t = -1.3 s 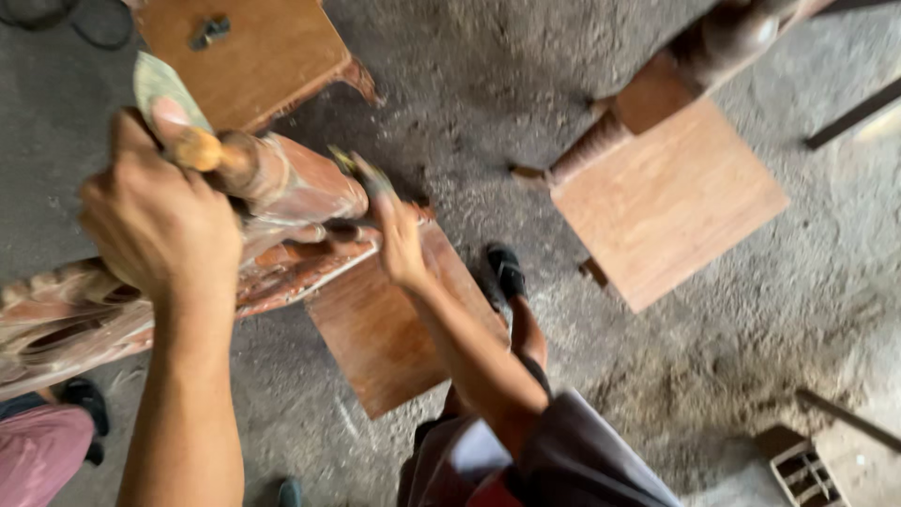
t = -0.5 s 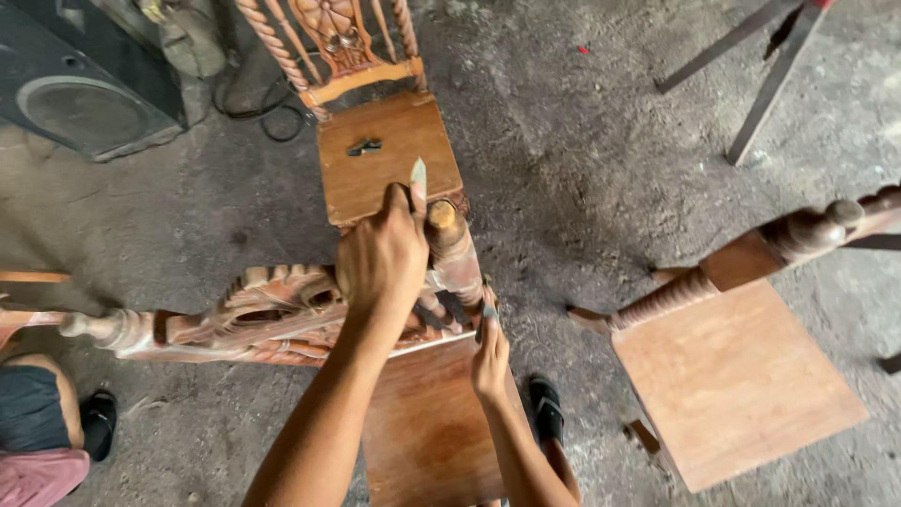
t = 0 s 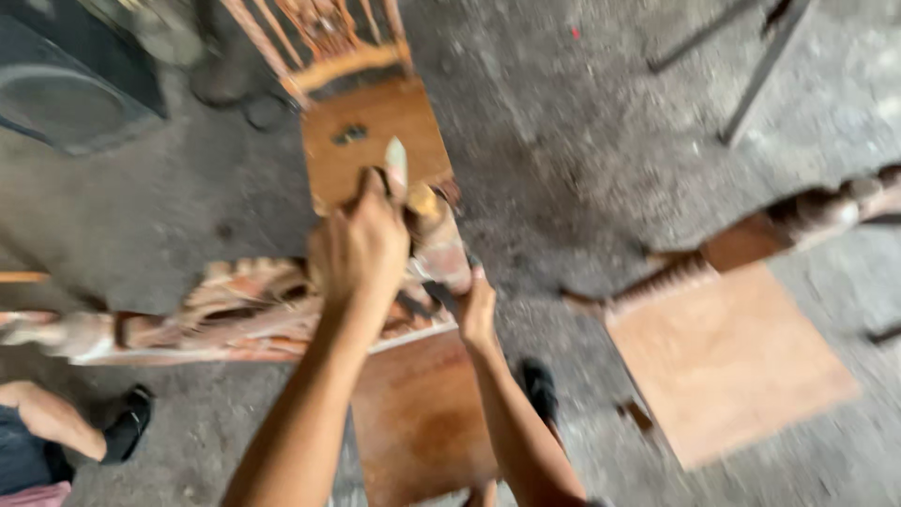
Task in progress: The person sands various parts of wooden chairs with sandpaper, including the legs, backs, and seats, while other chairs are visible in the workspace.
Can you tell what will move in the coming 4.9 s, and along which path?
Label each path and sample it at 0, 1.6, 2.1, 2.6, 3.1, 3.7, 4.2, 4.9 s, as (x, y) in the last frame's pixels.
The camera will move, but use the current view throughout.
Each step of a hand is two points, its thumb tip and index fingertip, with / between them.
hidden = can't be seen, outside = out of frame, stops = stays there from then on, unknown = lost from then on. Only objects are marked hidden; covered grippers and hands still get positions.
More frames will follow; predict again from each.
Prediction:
pale green folded sandpaper: (396, 161) hidden hidden (342, 226) (348, 159) (351, 152) (370, 157) (313, 254)
dark sandpaper with yellow backing: (476, 272) (488, 227) (503, 243) (444, 214) (469, 232) (487, 260) (461, 255) (500, 442)
right hand: (480, 279)/(468, 296) (500, 246)/(497, 232) (509, 258)/(503, 246) (466, 246)/(463, 223) (455, 261)/(469, 235) (484, 262)/(484, 248) (464, 259)/(462, 240) (520, 439)/(516, 434)

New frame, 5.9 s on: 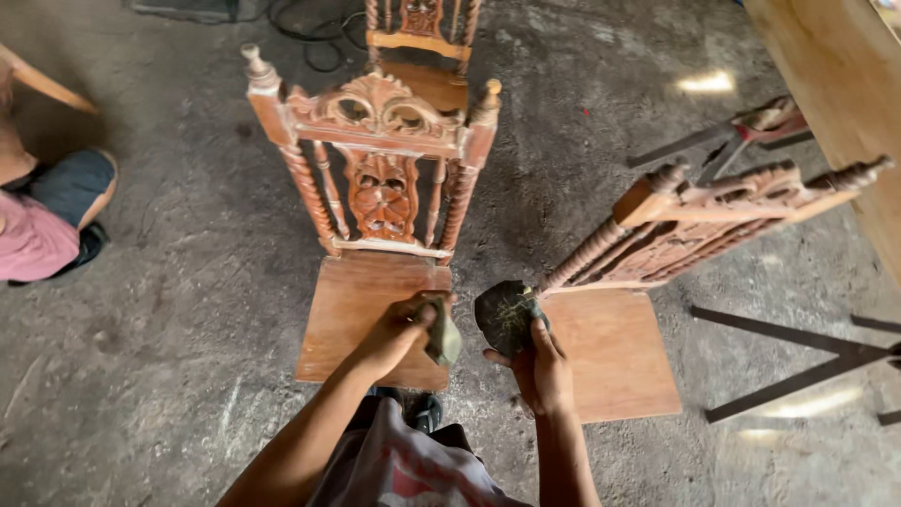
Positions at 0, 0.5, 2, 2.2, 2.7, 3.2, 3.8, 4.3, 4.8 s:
pale green folded sandpaper: (443, 335) (444, 317) (461, 84) (440, 68) (440, 61) (444, 76) (431, 69) (434, 59) (425, 60)
dark sandpaper with yellow backing: (507, 315) (449, 332) hidden hidden hidden hidden hidden hidden hidden
left hand: (434, 308)/(451, 308) (456, 315)/(454, 313) (421, 90)/(407, 111) (424, 111)/(417, 121) (441, 93)/(440, 104) (442, 87)/(443, 107) (445, 85)/(446, 101) (447, 92)/(445, 103) (444, 95)/(441, 105)
right hand: (541, 323)/(517, 306) (450, 335)/(463, 316) (473, 114)/(456, 87) (444, 99)/(433, 77) (440, 91)/(430, 72) (439, 94)/(431, 74) (432, 83)/(419, 63) (437, 74)/(426, 62) (433, 73)/(415, 60)

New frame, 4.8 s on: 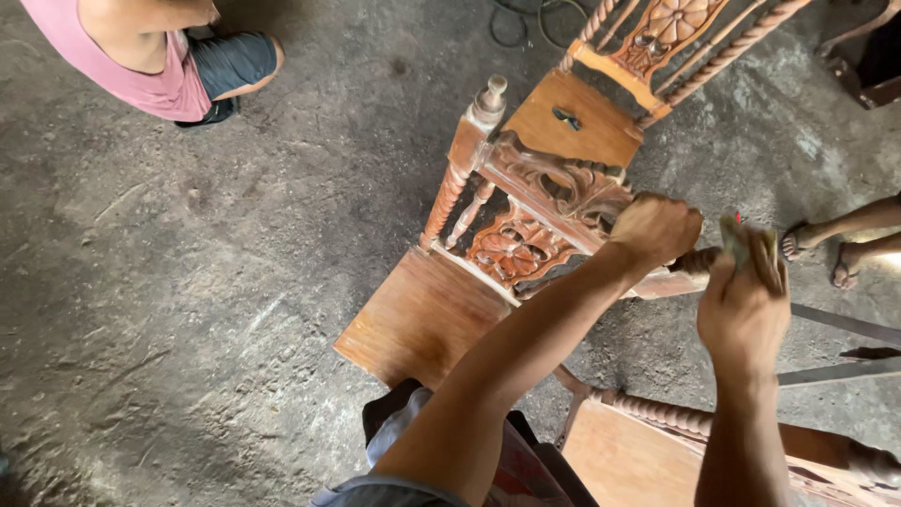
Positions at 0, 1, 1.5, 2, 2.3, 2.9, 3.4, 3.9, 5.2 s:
pale green folded sandpaper: (742, 242) (755, 265) (718, 303) (763, 283) (745, 264) (720, 270) (695, 273) (729, 302) (835, 255)
left hand: (684, 233)/(672, 237) (655, 230)/(626, 241) (661, 235)/(638, 248) (666, 236)/(634, 247) (670, 235)/(640, 245) (669, 235)/(637, 249) (665, 232)/(639, 241) (656, 220)/(631, 229) (657, 230)/(621, 243)
right hand: (742, 263)/(726, 231) (757, 311)/(761, 274) (721, 322)/(707, 309) (747, 293)/(778, 265) (733, 285)/(749, 259) (685, 288)/(694, 275) (709, 295)/(699, 275) (700, 332)/(734, 309) (768, 288)/(742, 237)

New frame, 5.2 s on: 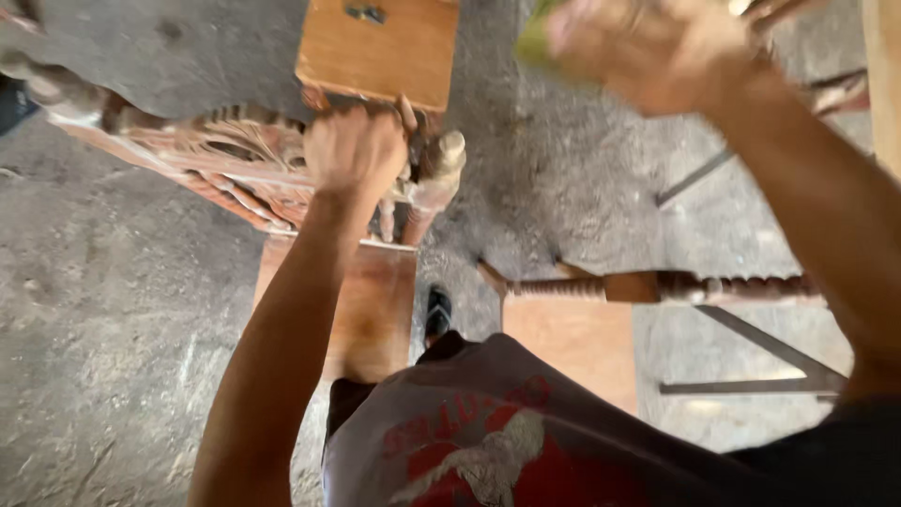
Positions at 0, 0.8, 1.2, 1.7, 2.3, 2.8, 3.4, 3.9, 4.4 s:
pale green folded sandpaper: (546, 39) (425, 115) (420, 111) (421, 126) (423, 144) (447, 153) (498, 138) (437, 138) (436, 138)
left hand: (401, 103)/(378, 140) (387, 84)/(370, 131) (386, 105)/(374, 130) (393, 132)/(385, 154) (395, 117)/(381, 152) (389, 114)/(377, 150) (385, 104)/(373, 142) stops
right hand: (494, 131)/(440, 77) (448, 151)/(439, 110) (426, 132)/(417, 108) (434, 137)/(430, 113) (449, 131)/(451, 108) (451, 146)/(438, 124) (479, 148)/(459, 120) (444, 166)/(435, 120) (447, 158)/(452, 118)

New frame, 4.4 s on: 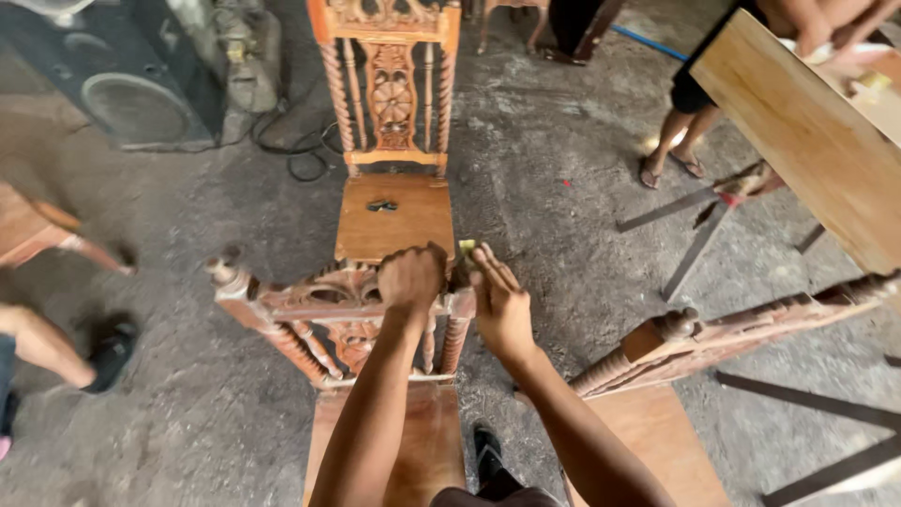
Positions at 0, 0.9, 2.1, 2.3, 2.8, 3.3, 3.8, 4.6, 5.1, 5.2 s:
pale green folded sandpaper: (469, 252) (460, 253) (499, 259) (483, 246) (449, 230) (461, 246) (466, 251) (467, 244) (479, 242) (476, 244)
right hand: (477, 263)/(477, 240) (462, 268)/(459, 247) (484, 249)/(484, 250) (480, 248)/(473, 239) (461, 251)/(458, 228) (458, 259)/(455, 234) (462, 267)/(461, 242) (470, 256)/(461, 234) (487, 256)/(481, 242) (480, 241)/(478, 243)

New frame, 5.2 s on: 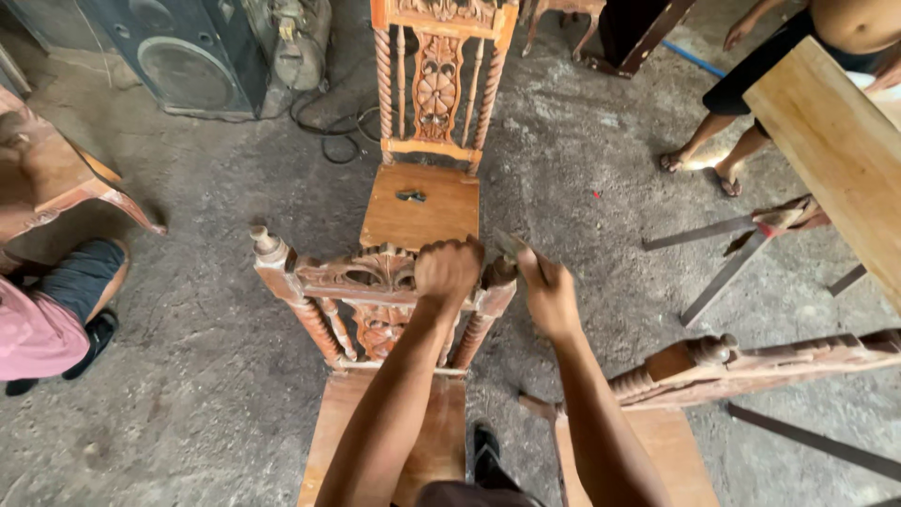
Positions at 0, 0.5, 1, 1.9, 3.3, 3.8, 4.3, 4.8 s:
pale green folded sandpaper: (512, 248) (522, 278) (545, 314) (519, 392) (432, 250) (424, 237) (423, 231) (415, 231)
dark sandpaper with yellow backing: hidden hidden hidden (474, 416) (472, 267) (471, 304) (436, 267) (523, 262)
left hand: (470, 240)/(464, 260) (470, 239)/(463, 265) (448, 240)/(435, 248) (481, 381)/(474, 365) (421, 251)/(416, 240) (417, 235)/(412, 226) (415, 235)/(404, 235) (407, 234)/(401, 223)
right hand: (517, 245)/(514, 248) (543, 280)/(533, 263) (549, 327)/(541, 308) (538, 400)/(505, 389) (489, 269)/(475, 261) (474, 305)/(471, 266) (452, 275)/(432, 242) (515, 273)/(502, 240)

